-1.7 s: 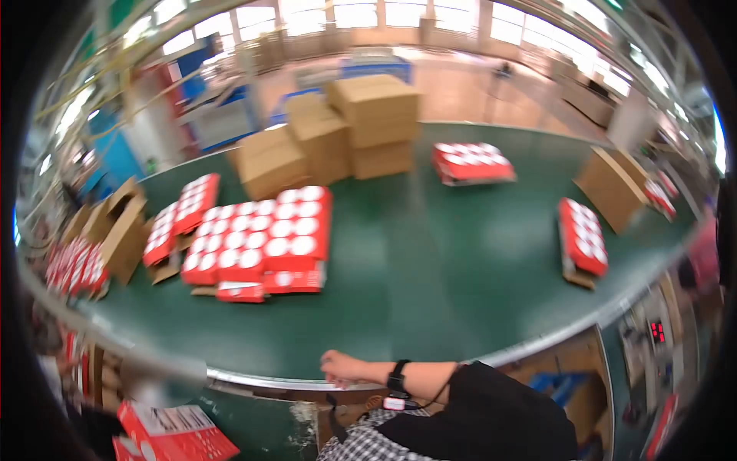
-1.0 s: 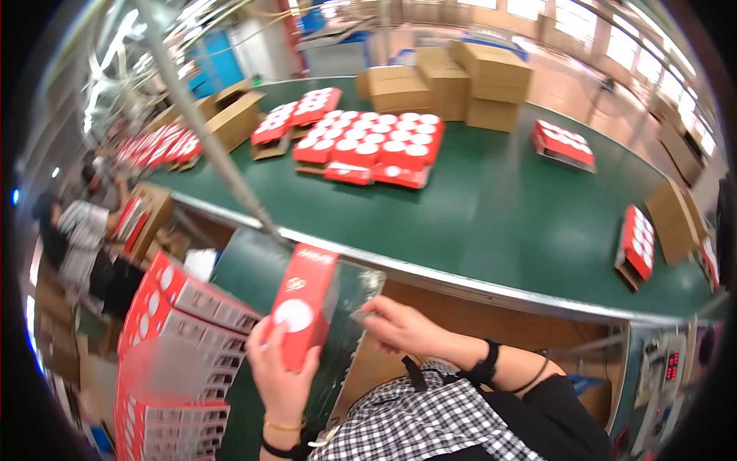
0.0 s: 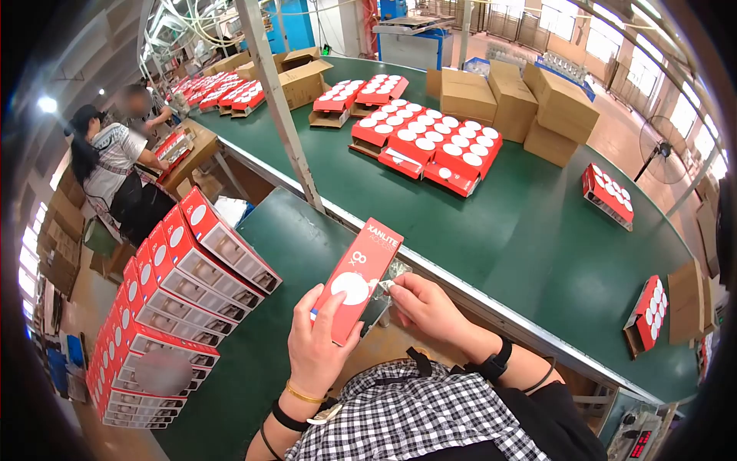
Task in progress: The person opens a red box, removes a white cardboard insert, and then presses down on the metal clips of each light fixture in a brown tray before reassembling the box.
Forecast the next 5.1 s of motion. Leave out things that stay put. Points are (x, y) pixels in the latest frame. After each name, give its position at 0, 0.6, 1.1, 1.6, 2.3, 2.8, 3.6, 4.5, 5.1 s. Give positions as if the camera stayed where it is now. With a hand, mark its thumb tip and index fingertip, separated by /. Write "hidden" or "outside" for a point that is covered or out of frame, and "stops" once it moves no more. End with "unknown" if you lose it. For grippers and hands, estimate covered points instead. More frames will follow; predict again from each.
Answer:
red Xanlite product box: (358, 281) (355, 279) (349, 274) (346, 272) (333, 281) (333, 287) (345, 292) (339, 290) (342, 282)
small metal blade: (386, 285) (382, 281) (374, 275) (367, 279) (363, 287) (371, 280) (379, 287) (373, 287) (363, 288)
left hand: (354, 326)/(340, 296) (353, 325)/(336, 293) (349, 322)/(332, 289) (347, 318)/(328, 286) (338, 321)/(317, 289) (341, 325)/(318, 290) (349, 329)/(326, 295) (344, 332)/(323, 298) (342, 328)/(323, 297)
right hand: (391, 288)/(388, 297) (386, 284)/(383, 295) (380, 276)/(373, 288) (370, 284)/(369, 293) (367, 287)/(368, 293) (377, 281)/(375, 289) (385, 288)/(385, 294) (379, 289)/(382, 298) (369, 292)/(372, 296)

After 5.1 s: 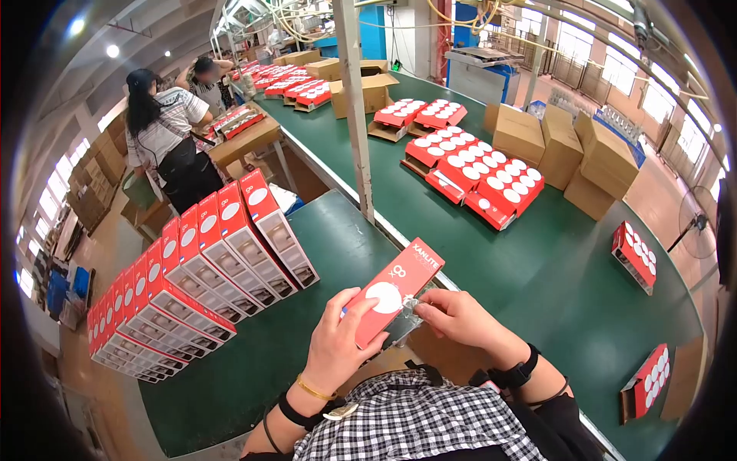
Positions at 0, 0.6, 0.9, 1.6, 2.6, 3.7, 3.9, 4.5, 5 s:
red Xanlite product box: (394, 293) (388, 287) (359, 292) (381, 237) (397, 218) (372, 331) (361, 341) (349, 346) (343, 349)
small metal blade: (411, 303) (401, 302) (410, 290) (418, 238) (429, 210) (436, 289) (426, 294) (411, 289) (420, 282)
left hand: (381, 336)/(373, 302) (376, 329)/(368, 294) (333, 316)/(339, 283) (361, 265)/(362, 245) (385, 240)/(382, 221) (421, 293)/(416, 289) (412, 304)/(407, 300) (396, 319)/(391, 316) (393, 324)/(391, 320)
right hand: (417, 307)/(417, 313) (403, 307)/(399, 318) (405, 303)/(404, 295) (416, 254)/(401, 232) (427, 231)/(413, 206) (432, 299)/(426, 287) (421, 307)/(418, 295) (415, 291)/(405, 290) (412, 288)/(411, 282)

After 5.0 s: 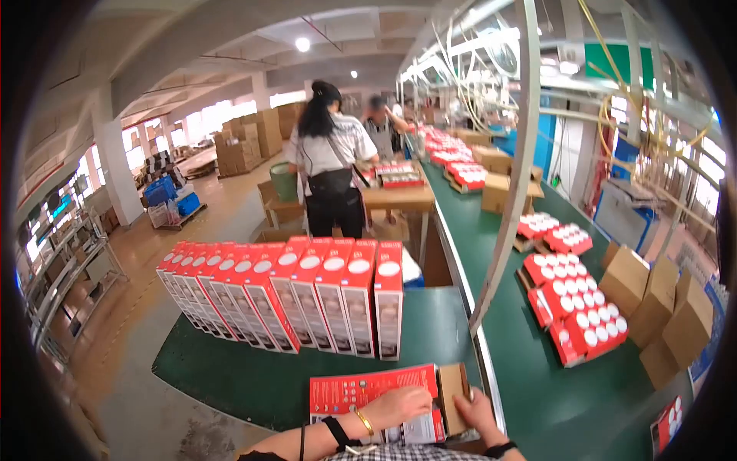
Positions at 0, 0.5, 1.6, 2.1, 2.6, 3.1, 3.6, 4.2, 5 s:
red Xanlite product box: (375, 405) (396, 398) (389, 407) (410, 406) (414, 408) (422, 405) (412, 409) (417, 416) (403, 419)
brown cardboard tray of light fixtures: hidden hidden hidden hidden hidden (465, 389) (448, 381) (455, 395) (464, 407)
small metal blade: (470, 393) (481, 388) (448, 389) (455, 377) (464, 366) (479, 373) (478, 378) (477, 384) (492, 397)
left hand: (425, 410)/(425, 406) (426, 391)/(425, 369) (432, 385)/(428, 359) (446, 385)/(439, 359) (450, 383)/(443, 360) (453, 359)/(444, 359) (429, 345)/(419, 349) (441, 355)/(428, 361) (441, 389)/(433, 381)
right hand: (460, 394)/(463, 389) (462, 387)/(456, 385) (452, 394)/(449, 383) (451, 386)/(453, 367) (458, 371)/(460, 360) (475, 372)/(473, 361) (472, 411)/(466, 398) (471, 391)/(475, 385) (481, 401)/(483, 393)

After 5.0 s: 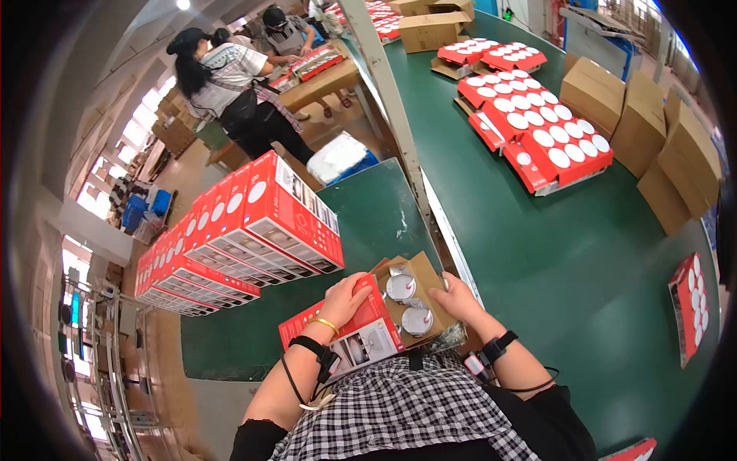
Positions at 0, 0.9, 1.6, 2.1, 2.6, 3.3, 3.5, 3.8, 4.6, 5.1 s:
red Xanlite product box: (343, 331) (312, 333) (289, 345) (322, 337) (327, 340) (256, 343) (254, 339) (318, 346) stops
brown cardboard tray of light fixtures: (412, 302) (427, 312) (432, 314) (441, 310) (457, 311) (468, 307) (467, 306) (470, 306) (479, 314) (479, 312)
white paper insert: hidden (387, 324) (348, 306) (310, 341) (312, 343) (242, 364) (261, 378) (291, 398) (298, 356) (298, 357)
small metal blade: (446, 284) (481, 296) hidden hidden hidden hidden hidden hidden hidden hidden
left hand: (368, 289)/(363, 278) (317, 322)/(311, 303) (338, 280)/(345, 275) (313, 324)/(315, 305) (317, 328)/(316, 312) (241, 356)/(242, 332) (250, 369)/(245, 355) (290, 404)/(295, 397) (338, 323)/(327, 310) (389, 329)/(381, 332)
right hand: (429, 292)/(434, 278) (464, 299)/(471, 286) (473, 289)/(465, 296) (478, 288)/(471, 296) (510, 285)/(504, 293) (523, 291)/(519, 296) (521, 292)/(519, 297) (523, 291)/(520, 297) (533, 294)/(528, 298) (543, 286)/(538, 291)

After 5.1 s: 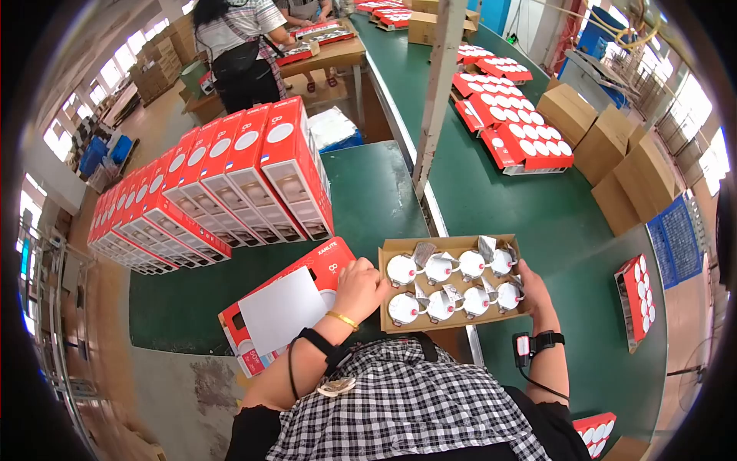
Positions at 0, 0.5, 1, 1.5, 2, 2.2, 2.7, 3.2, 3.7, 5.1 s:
brown cardboard tray of light fixtures: (451, 284) (303, 301) (339, 301) (325, 309) stops
left hand: (382, 284)/(373, 287) (226, 340)/(222, 346) (244, 329)/(240, 321) (240, 310)/(240, 305) (258, 346)/(258, 341) (260, 345)/(259, 341) (261, 344)/(259, 341) (274, 299)/(273, 294) (277, 294)/(276, 292) (310, 284)/(307, 283)
right hand: (518, 262)/(509, 269) (347, 252)/(351, 260) (391, 254)/(393, 256) (278, 326)/(254, 312) (291, 354)/(275, 346) (291, 353)/(279, 347) (293, 355)/(280, 348) (300, 320)/(286, 309) (301, 311)/(295, 302) (343, 307)/(330, 291)

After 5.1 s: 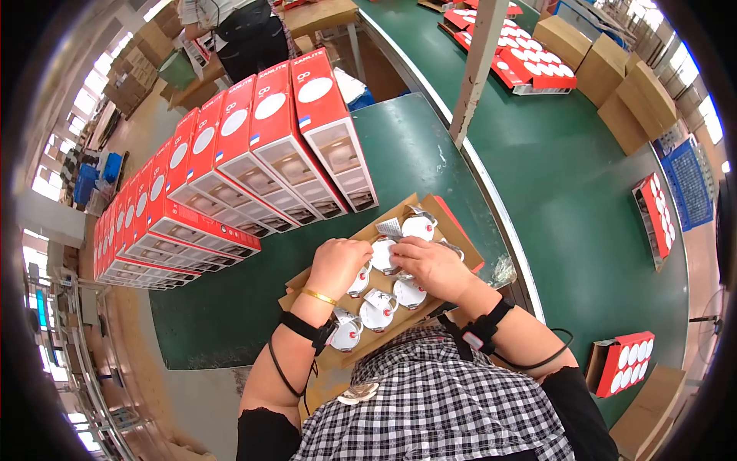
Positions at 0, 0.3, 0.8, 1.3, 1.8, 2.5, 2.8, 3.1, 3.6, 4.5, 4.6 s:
left hand: (371, 258)/(366, 257) (373, 257)/(369, 255) (363, 276)/(360, 272) (364, 314)/(362, 310) (396, 294)/(394, 291) (399, 294)/(396, 290) (409, 276)/(406, 271) (436, 268)/(434, 263) (436, 266)/(433, 262) (406, 232)/(403, 230) (407, 232)/(403, 231)
right hand: (412, 274)/(395, 260) (414, 275)/(395, 259) (415, 305)/(397, 294) (422, 319)/(400, 307) (441, 305)/(424, 286) (444, 304)/(427, 285) (473, 284)/(463, 264) (473, 285)/(462, 267) unknown

